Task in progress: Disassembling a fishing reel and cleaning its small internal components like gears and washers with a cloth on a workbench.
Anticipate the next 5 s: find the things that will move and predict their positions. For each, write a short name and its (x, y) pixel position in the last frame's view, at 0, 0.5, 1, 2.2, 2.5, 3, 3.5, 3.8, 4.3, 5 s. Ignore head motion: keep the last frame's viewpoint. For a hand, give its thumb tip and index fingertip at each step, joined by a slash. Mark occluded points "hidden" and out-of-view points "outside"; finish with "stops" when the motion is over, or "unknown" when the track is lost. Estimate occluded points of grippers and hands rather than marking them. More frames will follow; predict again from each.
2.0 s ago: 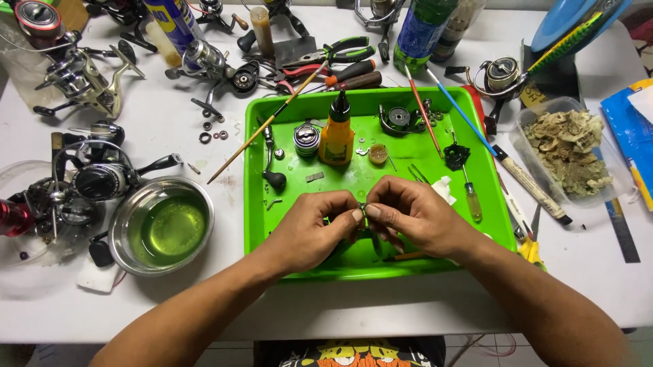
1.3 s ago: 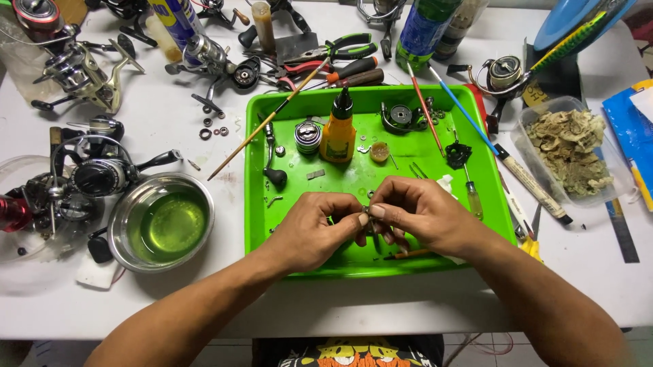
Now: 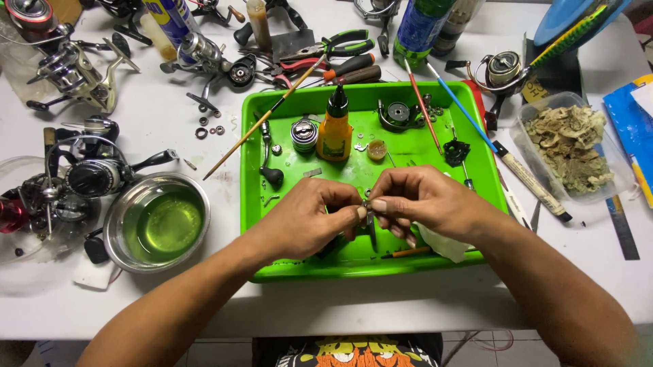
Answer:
left hand: (361, 211)/(361, 227) (363, 205)/(357, 221) (357, 197)/(351, 212) (365, 205)/(358, 221) (363, 209)/(356, 223) (363, 209)/(354, 222) (363, 204)/(357, 215) (364, 207)/(355, 217) (364, 207)/(354, 218) (366, 202)/(362, 213)
right hand: (372, 204)/(373, 214) (367, 194)/(375, 202) (371, 191)/(369, 201) (363, 196)/(371, 209) (365, 199)/(371, 214) (367, 198)/(380, 214) (369, 199)/(376, 213) (370, 199)/(378, 212) (369, 195)/(377, 215) (366, 188)/(377, 209)

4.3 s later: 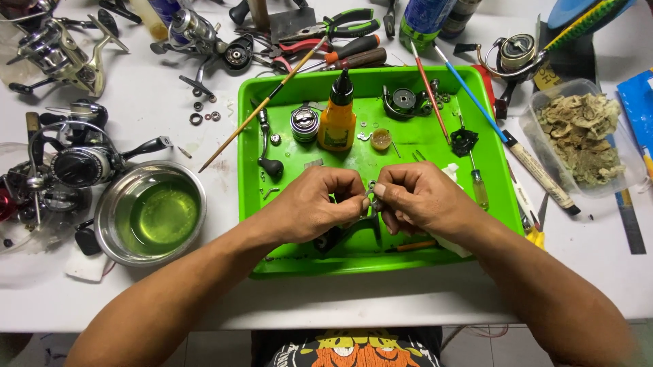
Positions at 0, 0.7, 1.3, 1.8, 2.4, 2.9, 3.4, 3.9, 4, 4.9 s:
small ring-shaped metal reel plate: (371, 196) (371, 193) (370, 189) (368, 182) (369, 187) (369, 185) (371, 189) (374, 190) (374, 190) (369, 188)
left hand: (366, 201)/(356, 213) (369, 196)/(365, 208) (365, 192)/(365, 205) (364, 182)/(363, 194) (365, 188)/(366, 200) (363, 184)/(367, 195) (367, 188)/(367, 200) (370, 191)/(368, 204) (369, 189)/(367, 200) (362, 189)/(359, 203)
right hand: (371, 188)/(380, 210) (369, 182)/(380, 203) (368, 178)/(376, 198) (369, 176)/(372, 192) (368, 177)/(375, 199) (373, 179)/(377, 195) (371, 179)/(377, 199) (371, 179)/(378, 200) (372, 180)/(378, 201) (384, 189)/(379, 189)

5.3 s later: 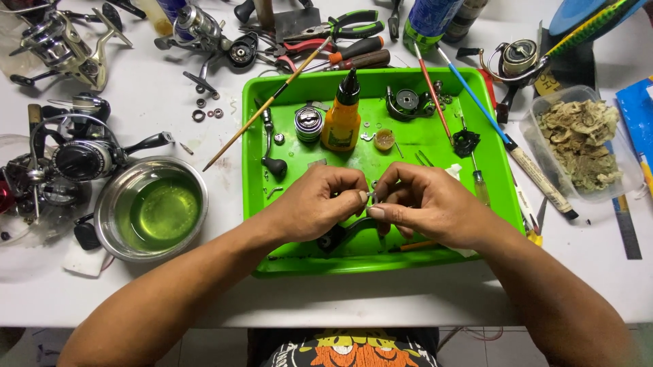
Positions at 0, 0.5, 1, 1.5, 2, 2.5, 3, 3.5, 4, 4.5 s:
small ring-shaped metal reel plate: (370, 201) (371, 202) (369, 211) (368, 213) stops
left hand: (364, 195)/(359, 211) (367, 198)/(353, 216) (367, 200)/(349, 213) (367, 203)/(347, 215) (368, 204)/(348, 219) (367, 205)/(354, 222) (369, 203)/(350, 219) (371, 209)/(354, 225) (369, 206)/(360, 224) (372, 202)/(351, 220)
right hand: (373, 213)/(373, 205) (376, 207)/(373, 204) (372, 216)/(372, 211) (372, 219)/(373, 216) (374, 217)/(377, 215) (369, 225)/(377, 218) stops

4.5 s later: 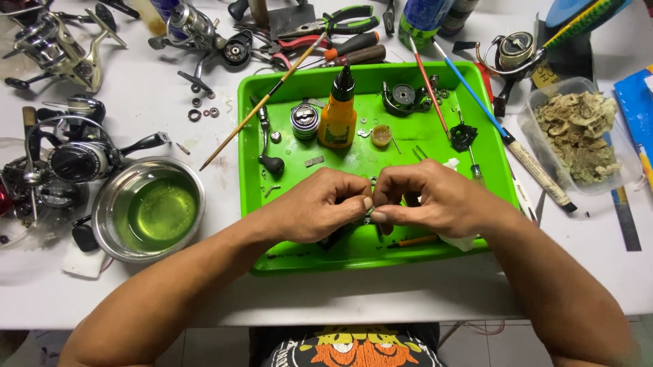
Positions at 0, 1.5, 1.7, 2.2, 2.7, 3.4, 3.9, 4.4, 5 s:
small ring-shaped metal reel plate: (369, 213) (369, 211) (372, 208) (373, 198) (371, 186) (379, 186) (376, 185) (376, 198) (374, 187)
left hand: (370, 198)/(350, 218) (370, 195)/(355, 216) (370, 194)/(355, 215) (368, 187)/(356, 207) (364, 176)/(358, 196) (373, 177)/(372, 194) (373, 190)/(369, 190) (371, 199)/(366, 196) (370, 189)/(364, 197)
right hand: (372, 215)/(381, 215) (377, 216)/(378, 214) (374, 218)/(378, 213) (389, 187)/(384, 184) (394, 187)/(384, 175) (384, 180)/(382, 189) (380, 177)/(382, 189) (373, 187)/(381, 202) (380, 185)/(378, 200)

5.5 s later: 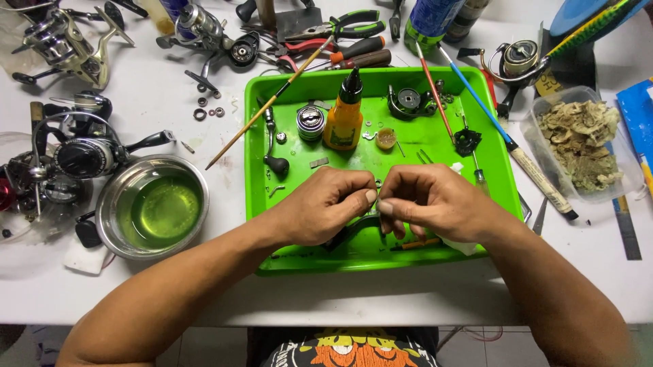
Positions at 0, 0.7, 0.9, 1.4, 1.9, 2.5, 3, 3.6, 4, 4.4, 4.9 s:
small ring-shaped metal reel plate: (377, 203) (376, 208) (381, 201) (402, 172) (400, 179) (396, 181) (381, 187) (373, 206) (372, 210) (370, 206) (373, 204)
left hand: (372, 189)/(362, 209) (372, 192)/(362, 211) (376, 188)/(371, 207) (280, 174)/(322, 190) unknown
right hand: (381, 208)/(378, 214) (379, 217)/(380, 223) (384, 203)/(385, 211) (404, 175)/(410, 185) (406, 182)/(404, 190) (402, 183)/(401, 192) (386, 196)/(391, 198) (380, 211)/(381, 219) (378, 221)/(384, 224) (372, 218)/(378, 221) (385, 207)/(385, 206)

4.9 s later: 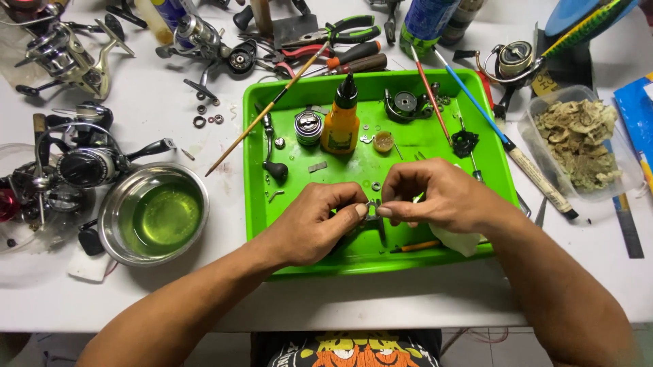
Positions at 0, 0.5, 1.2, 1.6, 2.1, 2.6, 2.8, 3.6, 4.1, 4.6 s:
right hand: (384, 210)/(384, 209) (374, 219)/(377, 221) (378, 216)/(380, 221) (373, 218)/(380, 220) (373, 215)/(379, 221) (373, 225)/(382, 226) (378, 216)/(386, 222) (374, 220)/(383, 230) (376, 218)/(387, 230) (377, 215)/(386, 233)

